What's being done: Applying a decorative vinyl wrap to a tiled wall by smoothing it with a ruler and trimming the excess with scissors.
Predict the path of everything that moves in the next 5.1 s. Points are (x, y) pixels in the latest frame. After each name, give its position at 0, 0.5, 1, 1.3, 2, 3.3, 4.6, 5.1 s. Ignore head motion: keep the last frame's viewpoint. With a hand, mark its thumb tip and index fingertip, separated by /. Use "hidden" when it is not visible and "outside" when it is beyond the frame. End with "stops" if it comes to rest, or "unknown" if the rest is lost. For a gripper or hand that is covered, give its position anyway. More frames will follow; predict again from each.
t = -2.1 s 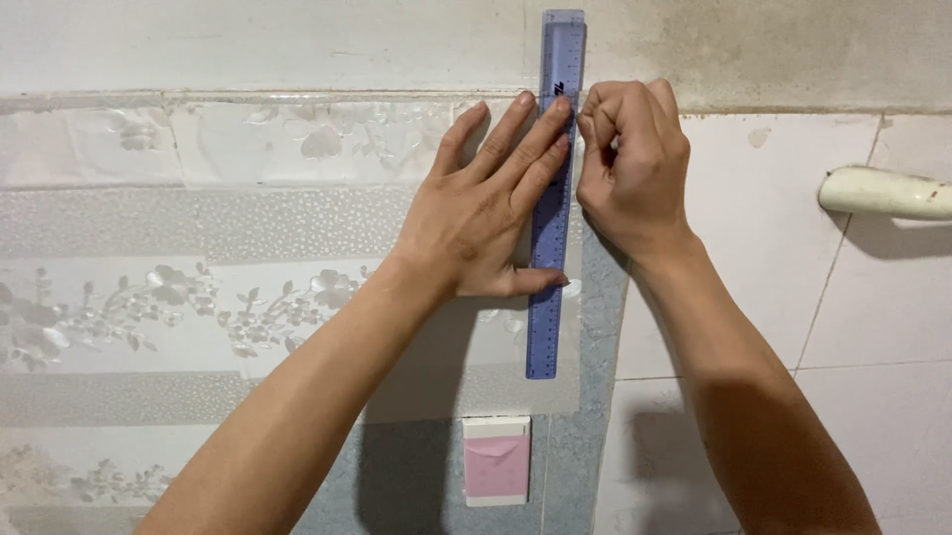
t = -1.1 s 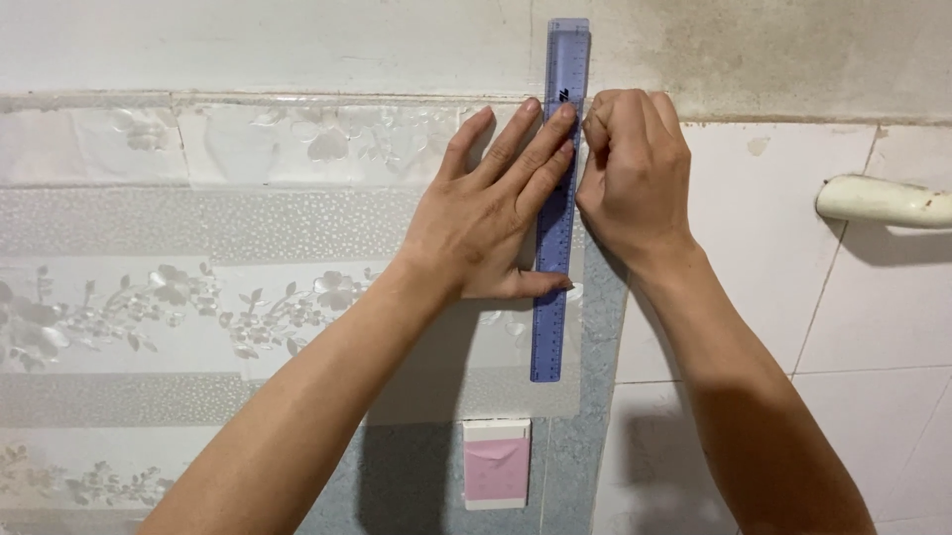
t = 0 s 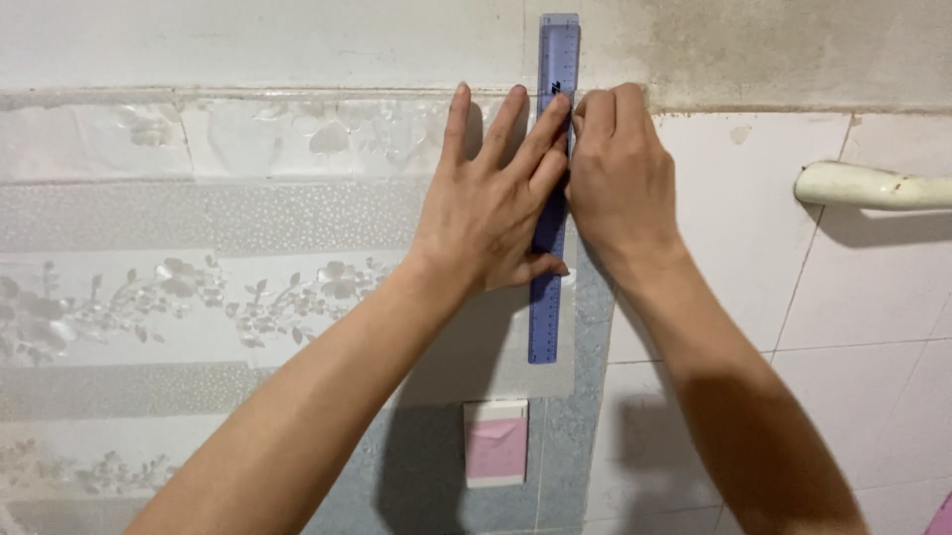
blue plastic ruler: (552, 193) (553, 199) (554, 199) (463, 258) (379, 284) (562, 166) (558, 192) (385, 202)
left hand: (563, 272)/(561, 135) (561, 270)/(571, 121) (565, 271)/(569, 129) (499, 307)/(478, 204) (338, 241)/(348, 232) (577, 249)/(574, 138) (571, 259)/(568, 140) (397, 301)/(396, 183)
right hand: (588, 109)/(588, 125) (584, 108)/(589, 121) (648, 255)/(651, 264) (650, 390)/(650, 378) (541, 183)/(556, 108) (583, 111)/(589, 100) (580, 128)/(584, 130) (617, 216)/(625, 203)

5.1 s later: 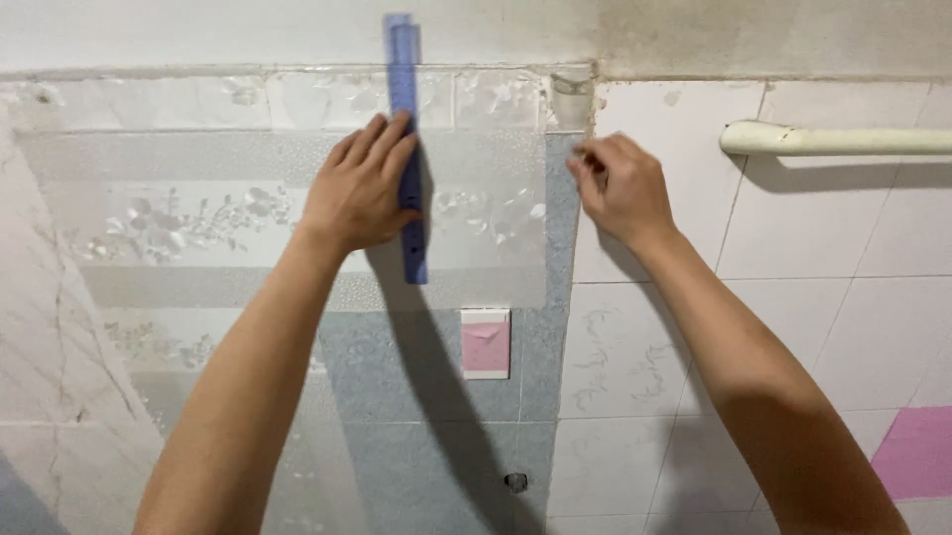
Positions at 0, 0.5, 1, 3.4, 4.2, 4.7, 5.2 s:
blue plastic ruler: (408, 152) (316, 210) (310, 226) outside (381, 392) (455, 354) (594, 235)
left hand: (415, 224)/(415, 138) (325, 268)/(327, 207) (316, 235)/(316, 221) (269, 526)/(281, 523) outside unknown
right hand: (569, 162)/(576, 153) (544, 90)/(548, 96) unknown

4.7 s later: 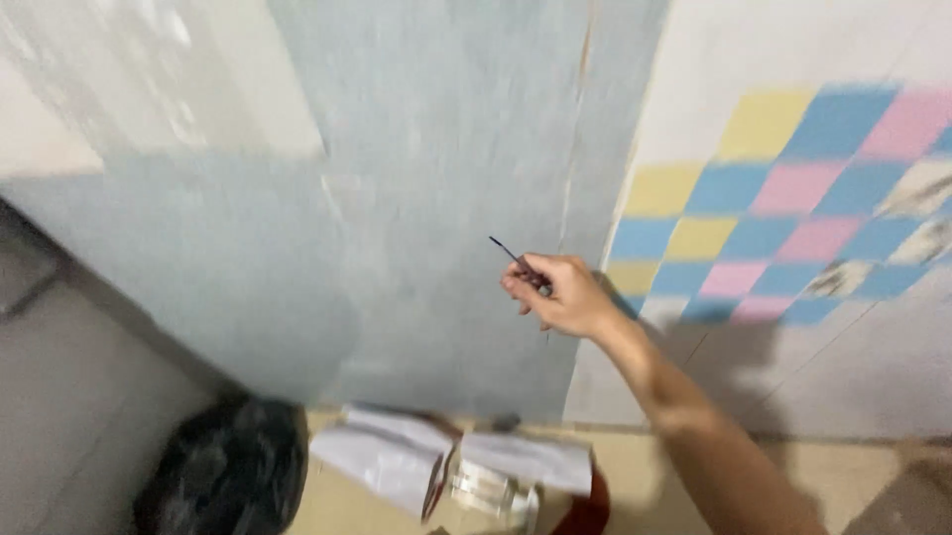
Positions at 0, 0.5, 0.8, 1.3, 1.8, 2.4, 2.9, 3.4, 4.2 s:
blue plastic ruler: (525, 269) (751, 146) (731, 153) (732, 156) (738, 138) (728, 151) (727, 139) (711, 161) (689, 153)
orange-handled scissors: outside (579, 526) (627, 387) (610, 255) (623, 257) (610, 249) (621, 230) (571, 225) (589, 222)
right hand: (508, 281)/(508, 286) (698, 87)/(712, 119) (689, 102)/(723, 110) (690, 107)/(715, 120) (706, 75)/(747, 82) (694, 94)/(716, 114) (692, 100)/(713, 119) (690, 109)/(697, 137) (661, 117)/(681, 128)

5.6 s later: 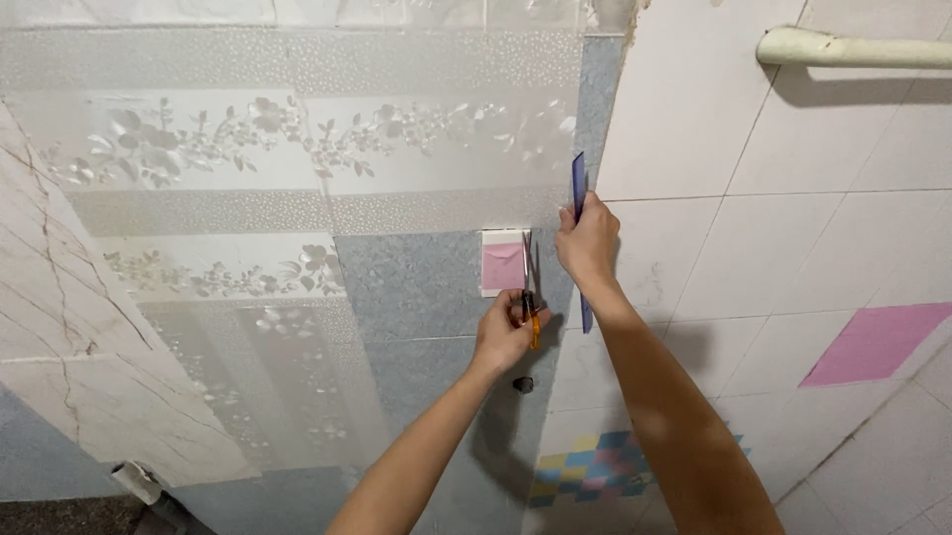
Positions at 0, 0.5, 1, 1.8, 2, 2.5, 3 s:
blue plastic ruler: (582, 238) (587, 244) (596, 233) (599, 210) (610, 120) outside outside
orange-handled scissors: (530, 300) (526, 308) (555, 308) (544, 297) (517, 268) outside outside
left hand: (553, 314)/(532, 301) (551, 324)/(531, 308) (573, 327)/(559, 305) (558, 314)/(553, 284) (530, 277)/(523, 243) outside outside
right hand: (567, 214)/(571, 218) (560, 224)/(572, 220) (569, 224)/(586, 220) (558, 194)/(587, 203) (564, 106)/(597, 101) outside outside

